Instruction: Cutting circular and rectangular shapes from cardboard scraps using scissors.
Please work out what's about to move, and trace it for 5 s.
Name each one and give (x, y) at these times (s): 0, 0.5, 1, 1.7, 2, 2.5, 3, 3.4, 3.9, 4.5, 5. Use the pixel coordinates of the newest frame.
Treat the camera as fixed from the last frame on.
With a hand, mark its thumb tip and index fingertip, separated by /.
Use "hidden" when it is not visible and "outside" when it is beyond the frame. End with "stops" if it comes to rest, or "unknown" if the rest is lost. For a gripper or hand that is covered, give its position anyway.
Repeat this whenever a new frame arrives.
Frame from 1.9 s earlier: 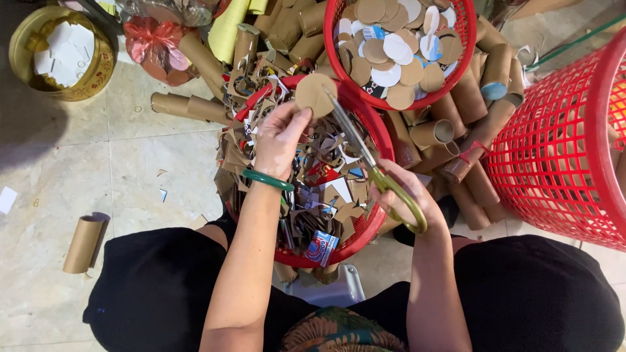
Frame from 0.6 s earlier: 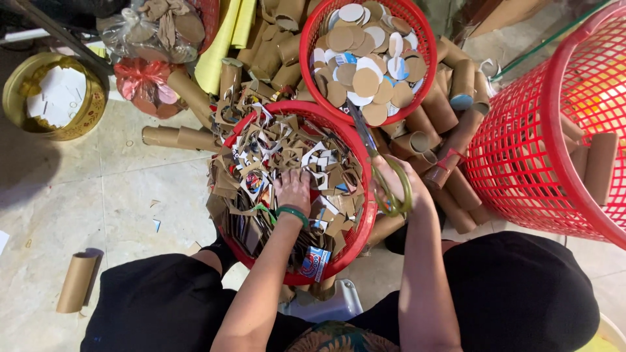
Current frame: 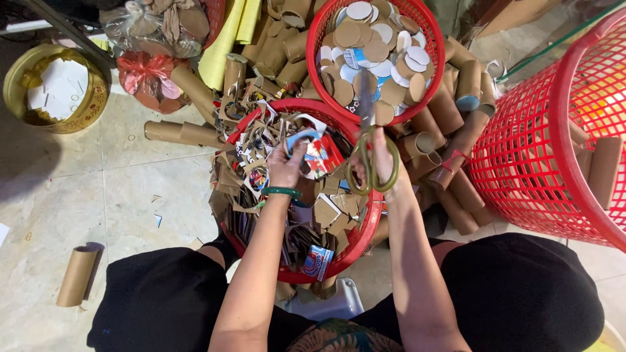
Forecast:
scissors with olive-gold handles: (369, 132) (359, 142) (361, 145) (359, 140) (359, 138) (347, 149) (324, 161) (318, 162) (315, 163) (318, 162) (321, 161)
red printed card with grey back: (327, 156) (337, 148) (332, 162) (330, 162) (327, 145) (318, 111) (285, 120) (294, 126) (291, 126) (289, 126) (297, 131)
left hand: (306, 145)/(305, 145) (310, 144)/(303, 142) (295, 153)/(272, 143) (308, 140)/(300, 145) (321, 149)/(322, 138) (308, 124)/(320, 109) (287, 120)/(274, 105) (292, 126)/(286, 116) (289, 126)/(283, 115) (291, 124)/(292, 115) (302, 133)/(304, 126)
right hand: (382, 124)/(359, 134) (343, 154)/(349, 140) (344, 170)/(356, 139) (339, 169)/(349, 135) (341, 161)/(352, 131) (359, 187)/(340, 146) (331, 203)/(329, 157) (322, 204)/(322, 155) (317, 206)/(313, 159) (331, 203)/(314, 155) (337, 204)/(320, 156)

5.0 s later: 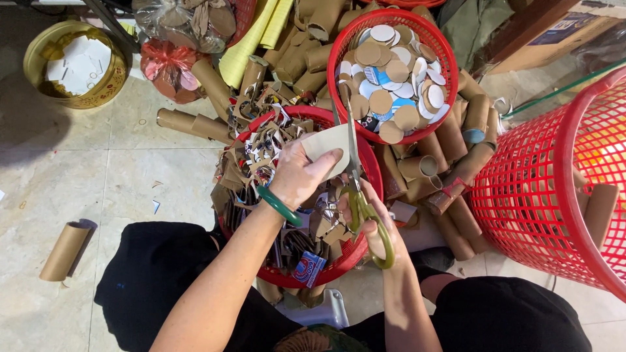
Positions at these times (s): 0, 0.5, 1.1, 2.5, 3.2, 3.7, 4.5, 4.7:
red printed card with grey back: (327, 149) (322, 146) (320, 145) (320, 143) (325, 148) (320, 147) (318, 150) (311, 132)
left hand: (340, 153)/(341, 147) (329, 147)/(331, 139) (326, 144)/(329, 135) (326, 144)/(328, 135) (330, 148)/(332, 146) (325, 143)/(329, 137) (324, 143)/(325, 140) (311, 134)/(315, 127)
right hand: (373, 229)/(350, 177) (374, 229)/(342, 181) (375, 230)/(344, 183) (379, 226)/(345, 185) (377, 228)/(340, 183) (382, 227)/(344, 186) stops

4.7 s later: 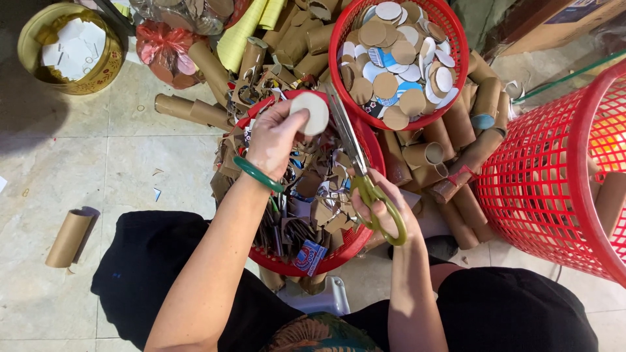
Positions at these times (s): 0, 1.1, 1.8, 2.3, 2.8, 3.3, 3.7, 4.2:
scissors with olive-gold handles: (360, 170) (394, 153) (352, 162) (347, 164) (349, 167) (353, 168) (349, 173) (349, 172)
red printed card with grey back: (309, 113) (383, 101) stops
brown cardboard piece with green lettering: hidden (314, 179) (315, 122) (319, 125) (321, 126) (327, 137) (310, 126) (318, 139)
left hand: (309, 115)/(313, 107) (302, 184)/(302, 175) (313, 129)/(310, 114) (320, 131)/(317, 119) (321, 131)/(319, 117) (329, 143)/(327, 130) (314, 132)/(309, 112) (318, 140)/(315, 118)
right hand: (379, 209)/(349, 172) (398, 159)/(376, 154) (363, 203)/(348, 156) (357, 213)/(345, 156) (359, 210)/(340, 162) (372, 213)/(344, 164) (366, 211)/(337, 172) (381, 218)/(338, 173)

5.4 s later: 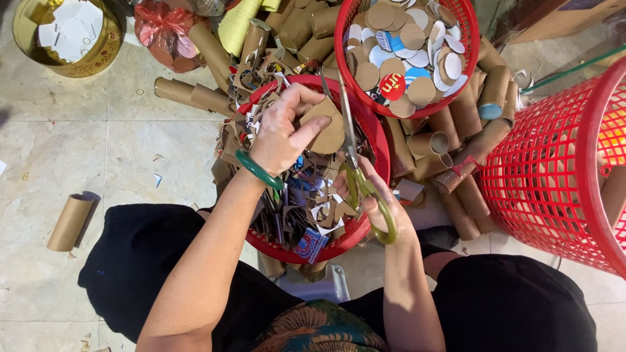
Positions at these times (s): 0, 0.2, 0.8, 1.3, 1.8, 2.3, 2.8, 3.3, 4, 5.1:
scissors with olive-gold handles: (352, 157) (351, 159) (347, 153) (355, 159) (350, 158) (343, 147) (341, 141) (344, 146) (344, 143) (365, 159)
brown cardboard piece with green lettering: (322, 125) (321, 123) (316, 110) (327, 118) (326, 126) (316, 113) (318, 120) (322, 136) (318, 124) (318, 92)
left hand: (323, 116)/(318, 104) (326, 114)/(322, 97) (321, 114)/(320, 103) (331, 124)/(334, 109) (331, 133)/(335, 120) (320, 117)/(323, 104) (322, 120)/(319, 114) (322, 138)/(312, 112) (317, 121)/(318, 108) (310, 96)/(307, 86)
right hand: (376, 204)/(341, 156) (376, 200)/(340, 159) (362, 198)/(339, 154) (376, 198)/(343, 161) (379, 199)/(338, 159) (361, 183)/(336, 152) (361, 173)/(330, 145) (372, 181)/(333, 153) (370, 185)/(335, 144) (381, 195)/(359, 159)

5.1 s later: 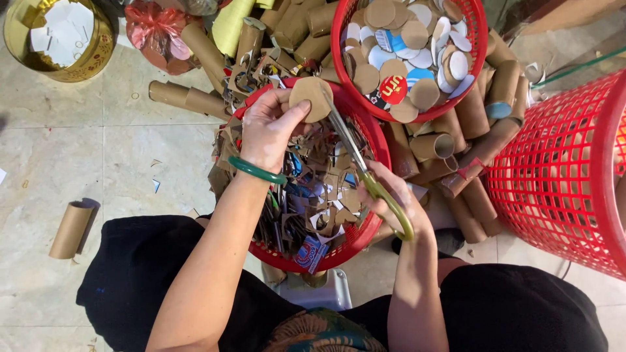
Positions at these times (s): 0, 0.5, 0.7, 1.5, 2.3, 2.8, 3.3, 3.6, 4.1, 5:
scissors with olive-gold handles: (362, 168) (415, 142) (417, 144) (403, 152) (400, 148) (404, 140) (372, 161) (374, 160) (382, 165) (376, 166)
brown cardboard piece with green lettering: (311, 99) (427, 76) stops
blue-and-white card with brown back: hidden hidden hidden hidden (358, 158) (363, 156) (344, 112) (346, 116) (343, 121) (340, 123)
left hand: (303, 104)/(299, 94) (321, 145)/(323, 138) (323, 153)/(325, 142) (298, 167)/(289, 140) (340, 155)/(336, 147) (352, 165)/(360, 155) (340, 117)/(331, 103) (343, 121)/(337, 106) (338, 123)/(335, 107) (340, 126)/(338, 102)
right hand: (377, 208)/(356, 167) (429, 151)/(397, 141) (440, 154)/(401, 142) (403, 166)/(386, 151) (376, 171)/(388, 146) (381, 165)/(389, 139) (384, 204)/(373, 152) (377, 204)/(371, 151) (393, 206)/(371, 157) (396, 214)/(371, 155)

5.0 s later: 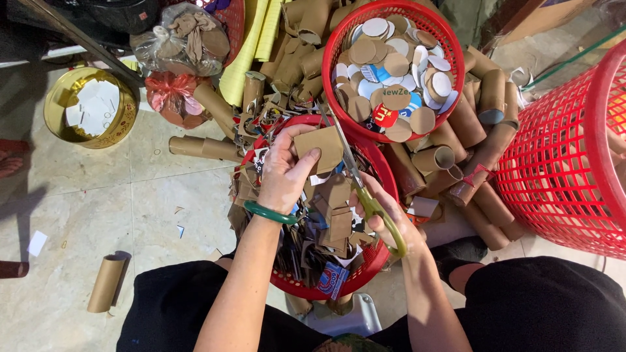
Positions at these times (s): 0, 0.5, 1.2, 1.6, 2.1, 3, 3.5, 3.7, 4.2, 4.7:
scissors with olive-gold handles: (357, 183) (359, 184) (354, 184) (354, 184) (348, 184) (347, 185) (341, 184) (344, 182) (347, 184) (352, 186)
blue-and-white card with brown back: (319, 150) (322, 150) (317, 151) (316, 156) (313, 142) (318, 153) (307, 142) (313, 149) (313, 155) (310, 158)
left hand: (318, 152)/(314, 132) (314, 149)/(305, 132) (315, 151)/(311, 134) (314, 150)/(308, 137) (320, 150)/(307, 134) (324, 164)/(325, 147) (310, 151)/(308, 139) (312, 150)/(311, 138) (316, 156)/(319, 143) (313, 162)/(314, 149)
right hand: (378, 224)/(355, 173) (380, 227)/(353, 178) (383, 229)/(349, 179) (382, 233)/(345, 184) (352, 215)/(337, 184) (374, 232)/(336, 180) (358, 226)/(334, 189) (362, 225)/(338, 178) (372, 226)/(339, 181) (380, 227)/(343, 186)

